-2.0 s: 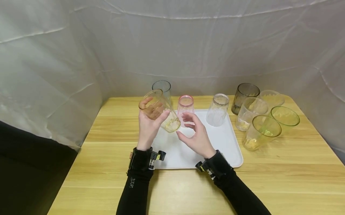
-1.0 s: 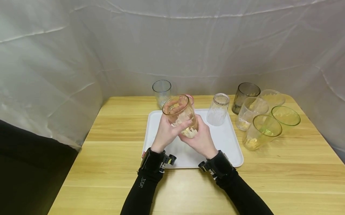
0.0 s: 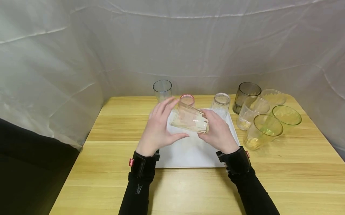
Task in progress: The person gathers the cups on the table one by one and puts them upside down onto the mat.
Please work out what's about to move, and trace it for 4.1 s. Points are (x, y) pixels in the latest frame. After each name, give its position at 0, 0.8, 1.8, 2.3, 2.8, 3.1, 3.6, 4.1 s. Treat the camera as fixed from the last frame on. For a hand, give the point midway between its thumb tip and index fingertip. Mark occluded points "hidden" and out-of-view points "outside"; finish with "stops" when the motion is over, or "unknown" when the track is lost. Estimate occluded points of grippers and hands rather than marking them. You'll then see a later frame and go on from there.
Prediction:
yellow transparent cup: (189, 119) (189, 130) (188, 123) (197, 121) (202, 124) (200, 126) (197, 127) (180, 127)
left hand: (181, 118) (185, 132) (183, 127) (193, 128) (198, 131) (196, 130) (183, 123) (158, 114)
right hand: (197, 122) (198, 129) (197, 117) (201, 109) (200, 112) (200, 113) (197, 114) (177, 113)

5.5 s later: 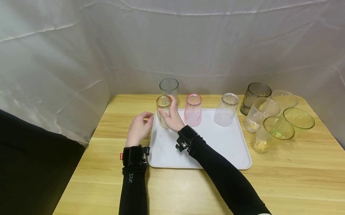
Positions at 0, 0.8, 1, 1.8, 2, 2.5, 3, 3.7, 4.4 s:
left hand: (151, 115) (154, 106) (158, 104) (161, 107) (159, 106) (159, 106) (160, 106) (158, 102) (162, 88)
right hand: (162, 102) (173, 117) (176, 122) (187, 124) (188, 123) (190, 123) (191, 122) (199, 116) (201, 100)

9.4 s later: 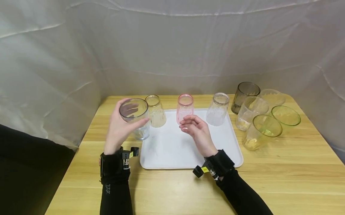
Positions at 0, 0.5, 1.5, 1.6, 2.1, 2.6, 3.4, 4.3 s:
blue transparent cup: (136, 119) (160, 121) (180, 120) (180, 120) (186, 119) (188, 130) (191, 134) (195, 122)
left hand: (138, 110) (161, 113) (179, 111) (178, 111) (174, 112) (185, 129) (185, 135) (190, 128)
right hand: (183, 122) (176, 130) (179, 130) (180, 130) (192, 126) (197, 130) (197, 131) (201, 113)

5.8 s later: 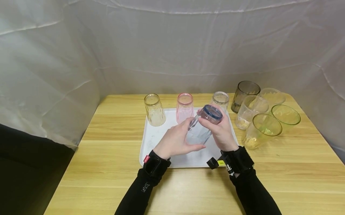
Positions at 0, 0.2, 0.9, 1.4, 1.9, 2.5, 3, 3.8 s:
blue transparent cup: (204, 125) (207, 126) (222, 123) stops
left hand: (198, 132) (194, 130) (180, 124) stops
right hand: (201, 114) (203, 114) (218, 113) (216, 115) (218, 114) (218, 114) (218, 113) (218, 109)

